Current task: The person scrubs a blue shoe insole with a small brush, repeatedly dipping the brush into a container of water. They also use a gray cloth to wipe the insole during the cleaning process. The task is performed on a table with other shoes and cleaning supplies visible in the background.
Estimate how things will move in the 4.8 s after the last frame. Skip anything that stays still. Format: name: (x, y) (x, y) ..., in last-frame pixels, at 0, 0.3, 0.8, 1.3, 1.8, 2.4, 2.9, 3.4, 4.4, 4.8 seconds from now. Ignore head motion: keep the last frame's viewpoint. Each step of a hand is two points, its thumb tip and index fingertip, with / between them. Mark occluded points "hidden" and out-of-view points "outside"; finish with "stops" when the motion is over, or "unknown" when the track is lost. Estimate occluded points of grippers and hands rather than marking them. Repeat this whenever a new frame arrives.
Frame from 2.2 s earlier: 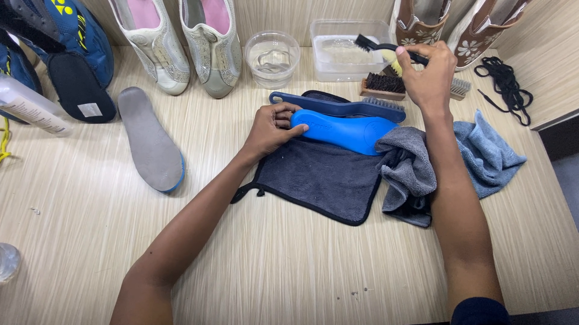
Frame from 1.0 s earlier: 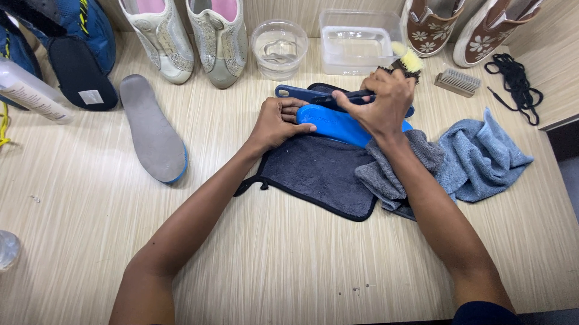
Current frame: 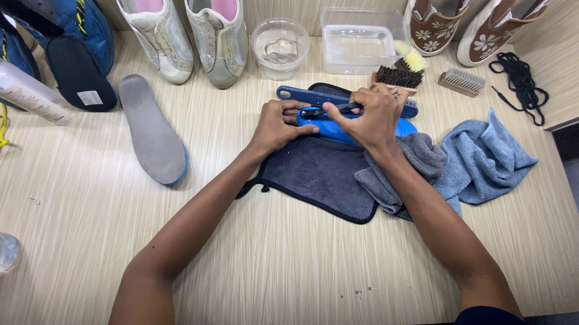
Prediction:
small black brush: (338, 109) (344, 105) (339, 110) (331, 121) (335, 123) (338, 117) (339, 114) (336, 121) (340, 114) (337, 119)
right hand: (326, 101)/(350, 115) (336, 96)/(358, 113) (327, 104)/(346, 117) (323, 116)/(339, 127) (324, 115)/(345, 129) (328, 108)/(347, 129) (327, 106)/(345, 125) (325, 110)/(344, 128) (330, 105)/(351, 128) (326, 108)/(347, 130)

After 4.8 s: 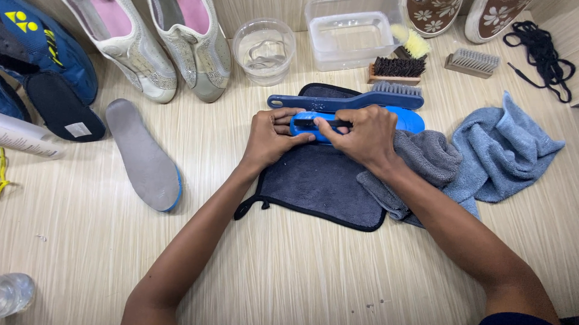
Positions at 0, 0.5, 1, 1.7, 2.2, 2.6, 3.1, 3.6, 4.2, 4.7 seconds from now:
small black brush: (332, 124) (332, 120) (323, 138) (335, 129) (338, 117) (338, 119) (336, 121) (329, 135) (331, 130) (326, 136)
right hand: (319, 114)/(344, 135) (318, 109)/(345, 133) (310, 129)/(336, 147) (321, 119)/(345, 141) (325, 109)/(348, 129) (323, 109)/(345, 131) (322, 112)/(344, 131) (314, 127)/(339, 142) (318, 121)/(341, 140) (312, 129)/(336, 145)

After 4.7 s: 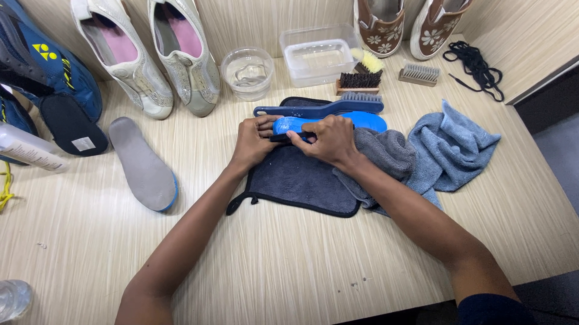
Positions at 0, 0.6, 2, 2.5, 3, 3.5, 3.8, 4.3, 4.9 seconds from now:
small black brush: (303, 135) (303, 131) (306, 130) (308, 108) (303, 110) (309, 104) (305, 113) (303, 115) (305, 110)
right hand: (291, 129)/(313, 142) (290, 123)/(311, 139) (293, 122)/(314, 137) (295, 102)/(316, 117) (292, 103)/(312, 119) (298, 99)/(317, 114) (292, 105)/(311, 120) (290, 109)/(311, 122) (295, 103)/(304, 112)

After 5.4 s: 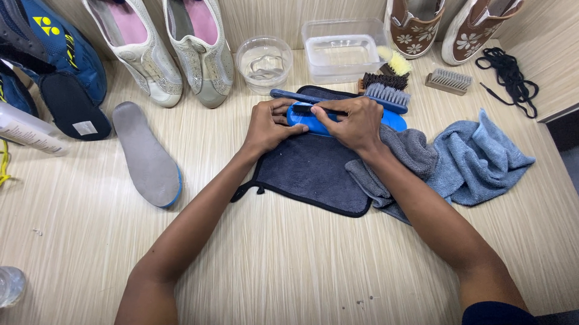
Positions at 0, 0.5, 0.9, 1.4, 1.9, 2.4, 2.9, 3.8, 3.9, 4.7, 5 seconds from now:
small black brush: (327, 110) (326, 112) (330, 107) (329, 110) (330, 107) (322, 114) (324, 114) (331, 107) (318, 127) (319, 125) (323, 121)
right hand: (318, 106)/(317, 105) (317, 107)/(319, 107) (322, 102)/(323, 106) (320, 106)/(322, 106) (321, 100)/(324, 105) (311, 110)/(316, 115) (313, 108)/(319, 113) (319, 101)/(325, 106) (304, 122)/(310, 124) (306, 120)/(312, 123) (309, 114)/(314, 119)

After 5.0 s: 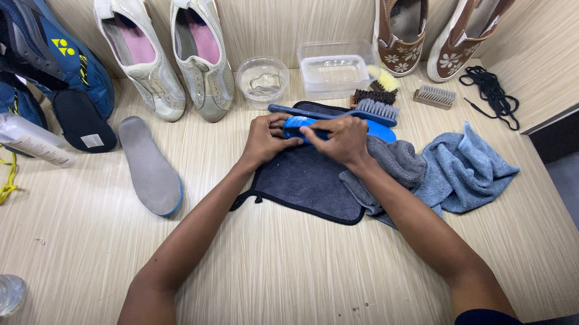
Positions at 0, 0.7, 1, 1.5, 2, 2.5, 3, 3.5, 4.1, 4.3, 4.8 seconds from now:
small black brush: (318, 132) (315, 136) (315, 135) (316, 132) (326, 118) (324, 118) (357, 61) (347, 64) (336, 70) (321, 102) (318, 122)
right hand: (305, 126)/(310, 130) (303, 132)/(308, 134) (303, 131)/(308, 133) (304, 129)/(309, 132) (315, 112)/(321, 118) (314, 112)/(321, 118) (360, 71)/(359, 58) (366, 66)/(353, 60) (345, 72)/(334, 63) (318, 105)/(323, 98) (304, 116)/(321, 128)

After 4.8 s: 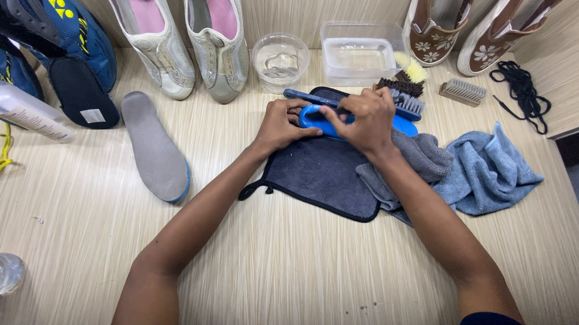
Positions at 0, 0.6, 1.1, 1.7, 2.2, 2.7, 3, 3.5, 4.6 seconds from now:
small black brush: (337, 112) (334, 117) (341, 109) (328, 125) (330, 128) (329, 126) (334, 117) (343, 115) (344, 109)
right hand: (323, 105)/(340, 119) (316, 110)/(334, 126) (328, 100)/(341, 117) (313, 118)/(319, 119) (315, 119)/(320, 120) (314, 118)/(318, 118) (319, 107)/(324, 111) (331, 106)/(334, 111) (331, 101)/(334, 106)

